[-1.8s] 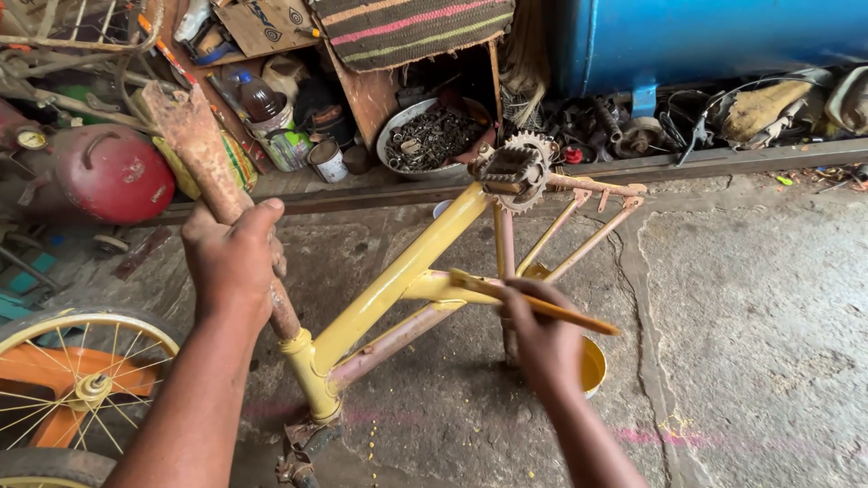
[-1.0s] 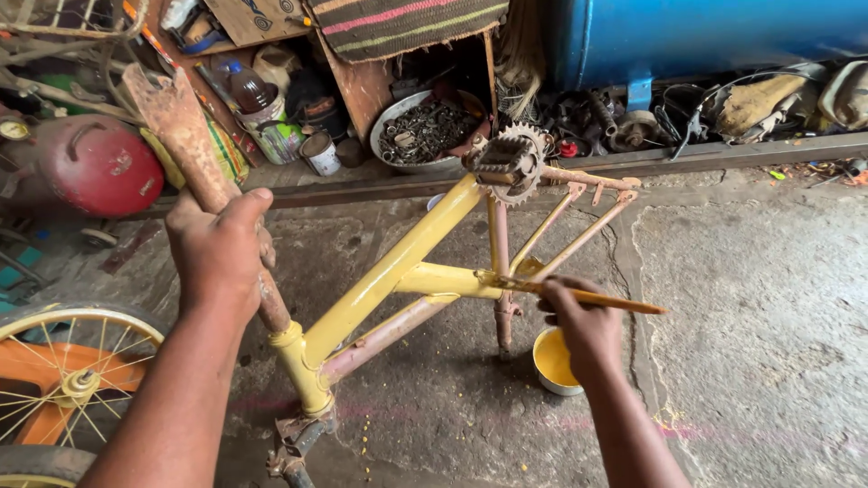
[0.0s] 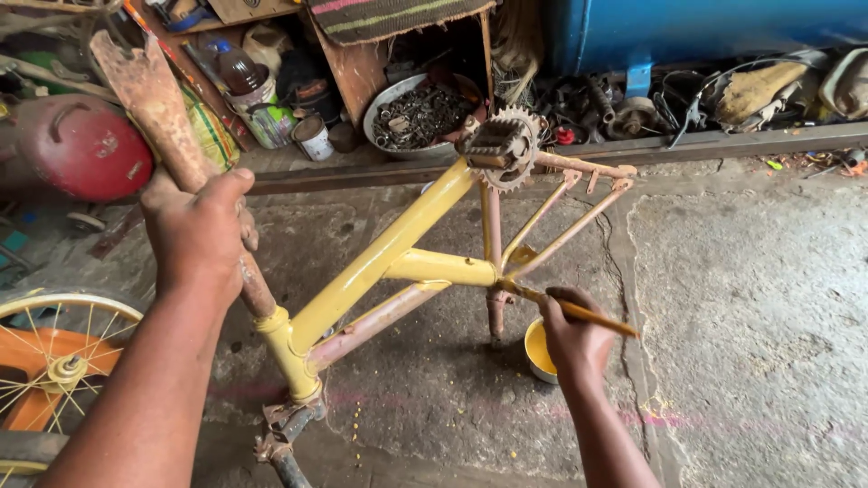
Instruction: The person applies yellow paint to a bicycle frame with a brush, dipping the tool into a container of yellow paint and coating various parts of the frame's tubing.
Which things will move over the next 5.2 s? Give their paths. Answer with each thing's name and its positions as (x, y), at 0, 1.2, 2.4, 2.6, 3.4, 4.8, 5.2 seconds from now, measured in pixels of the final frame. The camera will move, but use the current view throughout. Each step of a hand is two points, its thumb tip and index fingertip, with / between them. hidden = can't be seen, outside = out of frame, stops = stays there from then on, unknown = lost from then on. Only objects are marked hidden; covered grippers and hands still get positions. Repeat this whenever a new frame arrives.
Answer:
long-handled paintbrush: (567, 308) (499, 262) (522, 267) (499, 267) (572, 284) (576, 310) (515, 347)
right hand: (541, 297)/(546, 287) (481, 245)/(483, 228) (501, 246)/(499, 228) (484, 247)/(480, 232) (540, 274)/(532, 270) (554, 302)/(553, 289) (495, 335)/(489, 319)

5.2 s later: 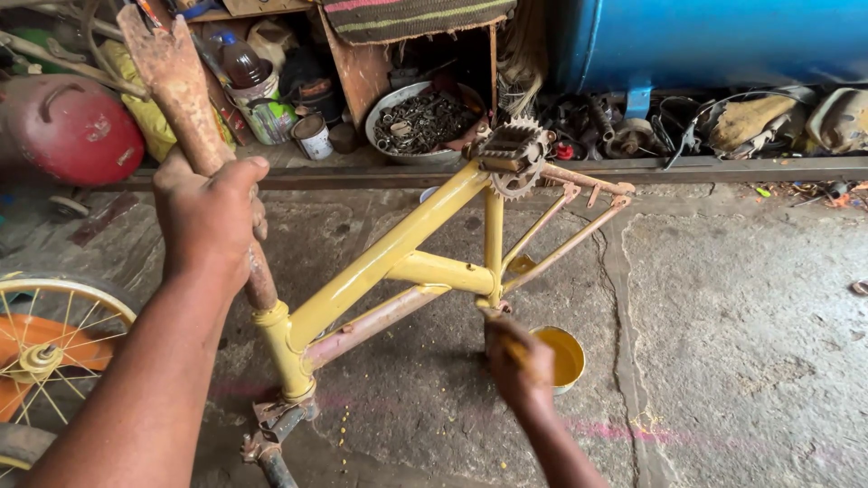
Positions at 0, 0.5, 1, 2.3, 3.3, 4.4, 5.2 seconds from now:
long-handled paintbrush: (513, 350) (498, 363) (515, 365) (555, 309) (597, 338) (687, 343) (651, 282)
left hand: (259, 158)/(236, 153) (261, 158)/(240, 154) (260, 161)/(236, 154) (258, 164)/(232, 152) (250, 177)/(220, 172) (218, 130)/(215, 163) (197, 160)/(198, 197)
right hand: (494, 337)/(488, 322) (481, 355)/(478, 340) (496, 353)/(494, 344) (543, 304)/(543, 301) (571, 337)/(573, 333) (686, 328)/(666, 327) (634, 261)/(633, 252)

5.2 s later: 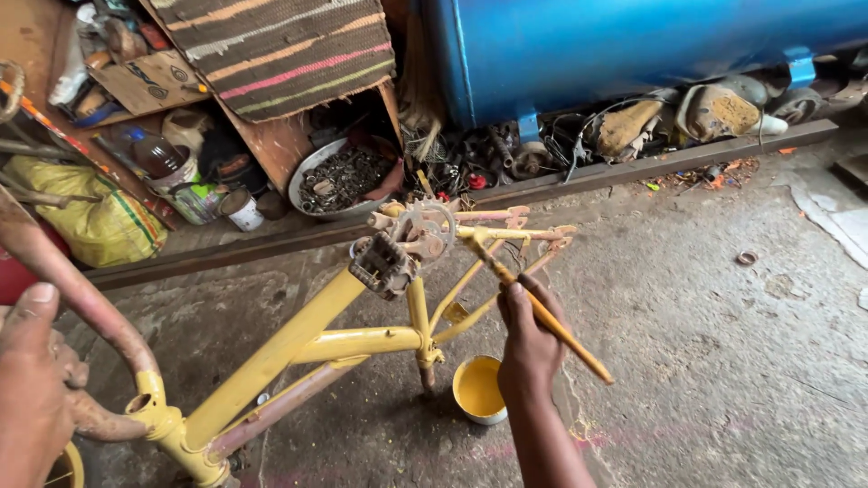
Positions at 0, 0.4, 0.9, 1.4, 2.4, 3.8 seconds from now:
long-handled paintbrush: (540, 309) (574, 299) (543, 275) (521, 279) (607, 294) (579, 298)
left hand: (46, 291)/(55, 327) (40, 292)/(56, 325) (35, 294)/(42, 326) (37, 289)/(47, 329) (50, 299)/(61, 321) (35, 305)/(49, 328)
right hand: (520, 293)/(522, 282) (547, 275)/(549, 265) (532, 266)/(532, 263) (514, 271)/(508, 273) (586, 283)/(594, 275) (551, 284)/(550, 280)

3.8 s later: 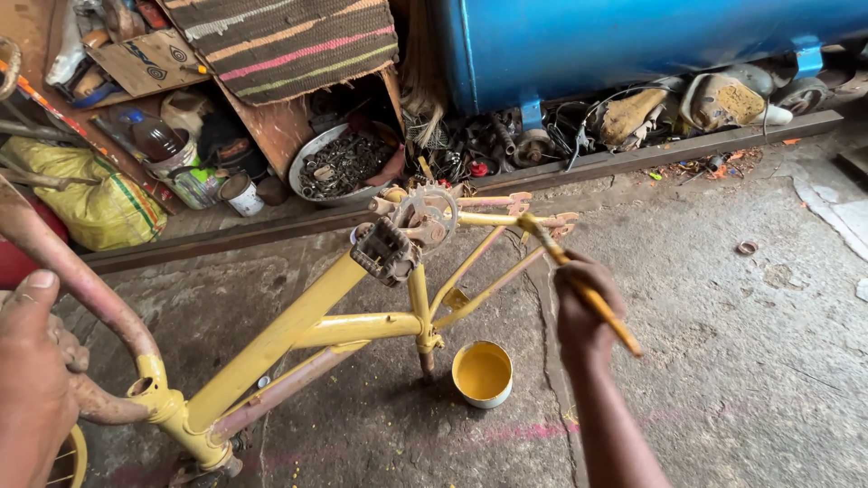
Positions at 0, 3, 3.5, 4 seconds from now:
long-handled paintbrush: (580, 285) (623, 305) (612, 311) (612, 316)
right hand: (553, 271)/(552, 267) (598, 296)/(604, 288) (596, 306)/(601, 293) (594, 307)/(599, 294)

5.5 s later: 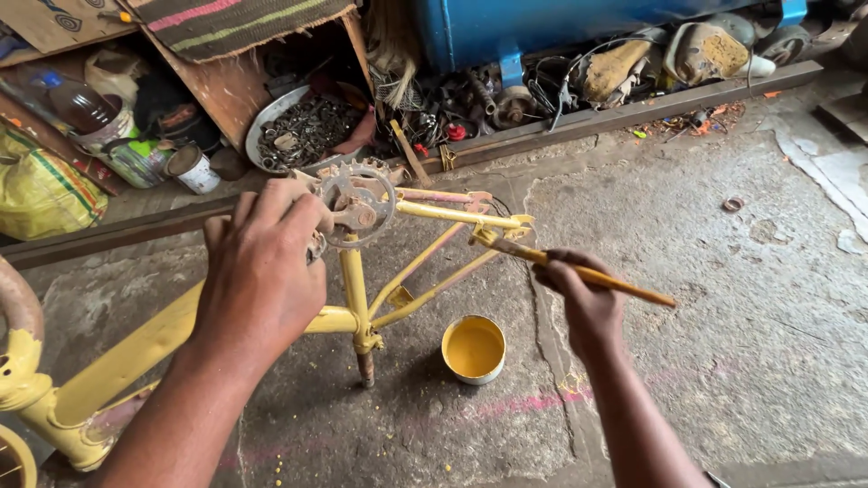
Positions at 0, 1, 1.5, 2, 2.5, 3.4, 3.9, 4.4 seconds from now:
partly yellow bicycle frame: (315, 320) (302, 332) (298, 336) (244, 345) (222, 353) (217, 348) (305, 328) (252, 351)
long-handled paintbrush: (575, 271) (541, 317) (560, 311) (442, 371) (483, 349) (566, 313) (629, 279) (508, 252)
left hand: (302, 260)/(319, 234) (310, 255)/(319, 237) (307, 257)/(319, 236) (298, 250)/(320, 234) (295, 254)/(319, 241) (317, 284)/(325, 255) (294, 320)/(307, 291) (267, 421)/(293, 371)
right hand: (552, 265)/(548, 252) (522, 308)/(519, 295) (531, 303)/(528, 295) (422, 371)/(417, 354) (459, 347)/(459, 335) (571, 305)/(565, 310) (620, 269)/(618, 260) (497, 253)/(504, 239)

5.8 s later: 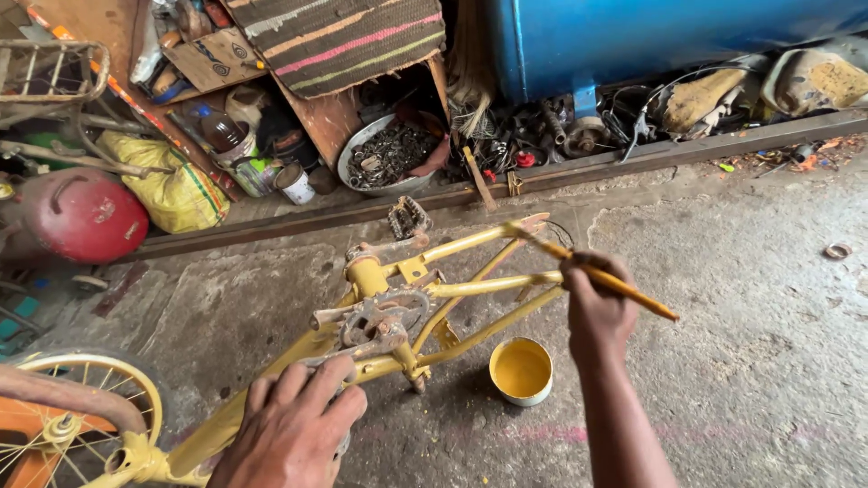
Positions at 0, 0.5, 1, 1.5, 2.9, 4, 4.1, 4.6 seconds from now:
long-handled paintbrush: (593, 272) (587, 269) (615, 249) (616, 234) (608, 243) (596, 235) stops
left hand: (331, 442)/(349, 413) (340, 438)/(343, 418) (342, 427)/(338, 422) (345, 431)/(340, 426) (334, 449)/(353, 421) stops
right hand: (568, 265)/(573, 256) (565, 260)/(572, 252) (588, 245)/(598, 237) (598, 231)/(607, 223) (584, 243)/(591, 237) (570, 231)/(581, 229) stops

